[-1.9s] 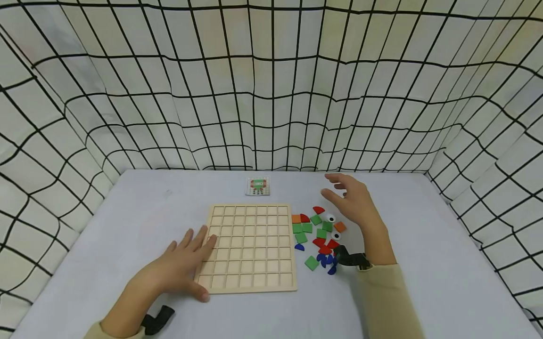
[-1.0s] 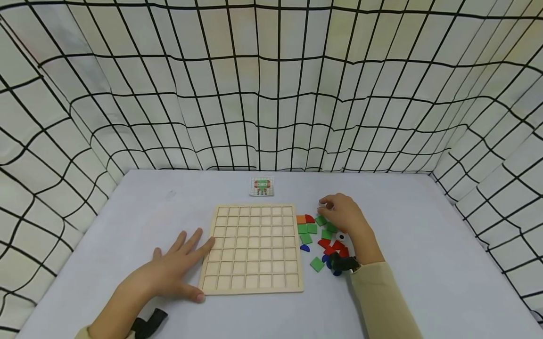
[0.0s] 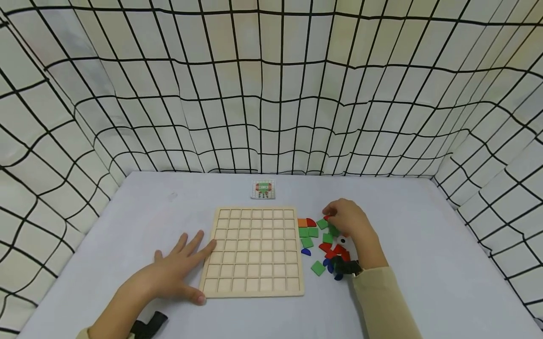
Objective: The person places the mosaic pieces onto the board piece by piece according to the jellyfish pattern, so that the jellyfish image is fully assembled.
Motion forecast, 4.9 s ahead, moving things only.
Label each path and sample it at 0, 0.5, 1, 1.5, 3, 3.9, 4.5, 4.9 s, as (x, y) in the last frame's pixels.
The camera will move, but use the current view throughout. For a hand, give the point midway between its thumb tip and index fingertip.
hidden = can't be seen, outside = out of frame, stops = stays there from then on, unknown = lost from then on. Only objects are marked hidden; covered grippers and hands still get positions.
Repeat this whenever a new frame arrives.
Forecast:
red quarter-circle tile: (327, 218) (327, 216) (319, 210) (303, 208) (291, 209) (278, 210) (275, 221) (276, 224)
right hand: (315, 216) (316, 218) (307, 208) (291, 208) (279, 206) (268, 208) (266, 219) (266, 222)

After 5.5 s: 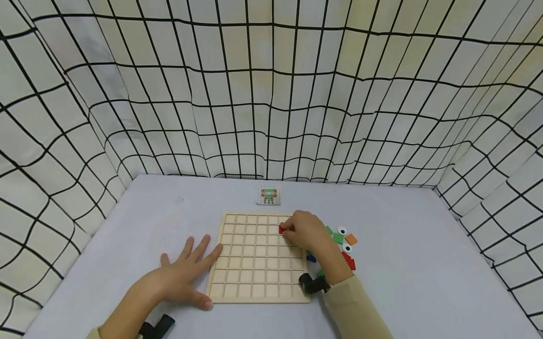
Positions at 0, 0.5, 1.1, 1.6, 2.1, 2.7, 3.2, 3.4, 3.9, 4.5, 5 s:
green square tile: hidden hidden hidden (327, 231) (327, 231) (327, 231) (327, 231) (327, 231) (326, 230) (326, 229) (321, 218)
right hand: (272, 232) (273, 225) (297, 204) (311, 202) (312, 210) (318, 212) (314, 219) (313, 224) (310, 230) (312, 231) (308, 217)

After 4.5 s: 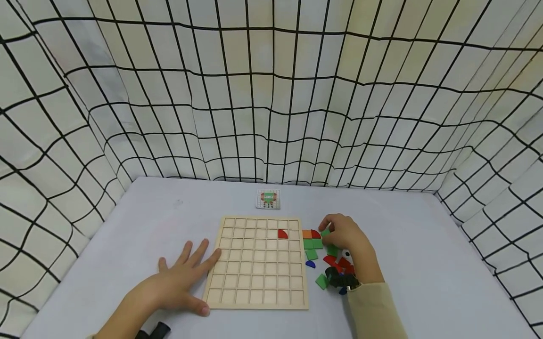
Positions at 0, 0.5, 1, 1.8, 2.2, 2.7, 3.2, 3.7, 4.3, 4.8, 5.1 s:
green square tile: (326, 234) (320, 223) (315, 213) (302, 210) (295, 214) (286, 220) (280, 225) (277, 227) (279, 231) stops
right hand: (311, 235) (307, 221) (303, 209) (293, 206) (285, 210) (276, 216) (268, 222) (266, 226) stops

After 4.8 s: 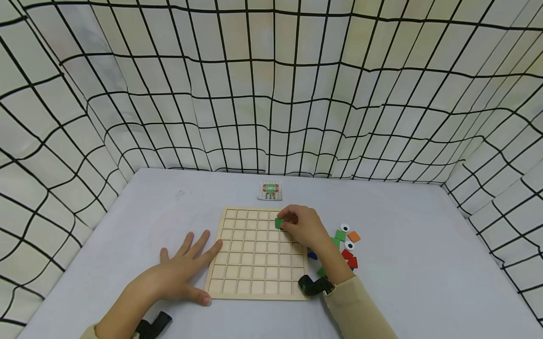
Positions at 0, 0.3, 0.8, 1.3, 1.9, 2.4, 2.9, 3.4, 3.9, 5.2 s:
right hand: (269, 221) (267, 222) (265, 224) (271, 219) (271, 221) (269, 224) (269, 222) (307, 200) (325, 214) (328, 231)

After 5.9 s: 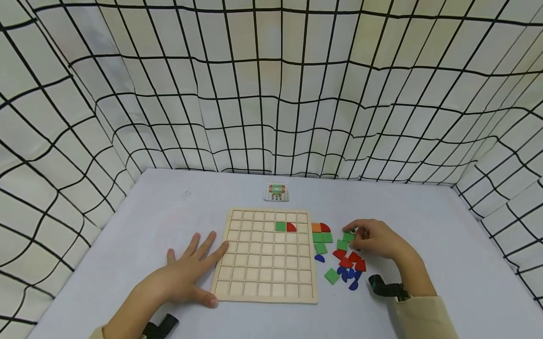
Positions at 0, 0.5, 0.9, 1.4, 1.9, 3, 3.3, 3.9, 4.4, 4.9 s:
green square tile: (349, 237) (348, 239) (346, 239) (341, 230) (338, 221) (297, 204) (284, 196) (274, 196) (269, 205) (267, 216)
right hand: (335, 237) (334, 238) (332, 237) (329, 227) (328, 218) (288, 200) (276, 191) (266, 193) (261, 201) (257, 210)

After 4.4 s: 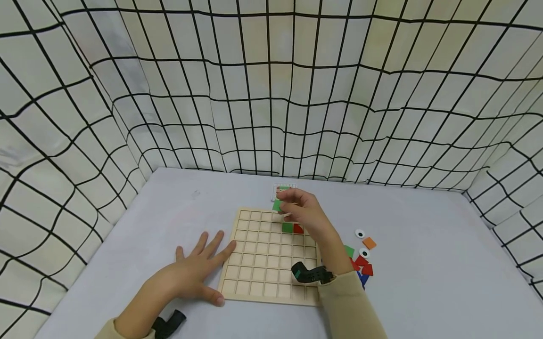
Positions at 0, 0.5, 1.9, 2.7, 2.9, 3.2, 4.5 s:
green square tile: (277, 205) (275, 217) (275, 227) stops
right hand: (269, 202) (265, 210) (264, 221) (285, 207) (296, 208) (312, 209) (316, 229)

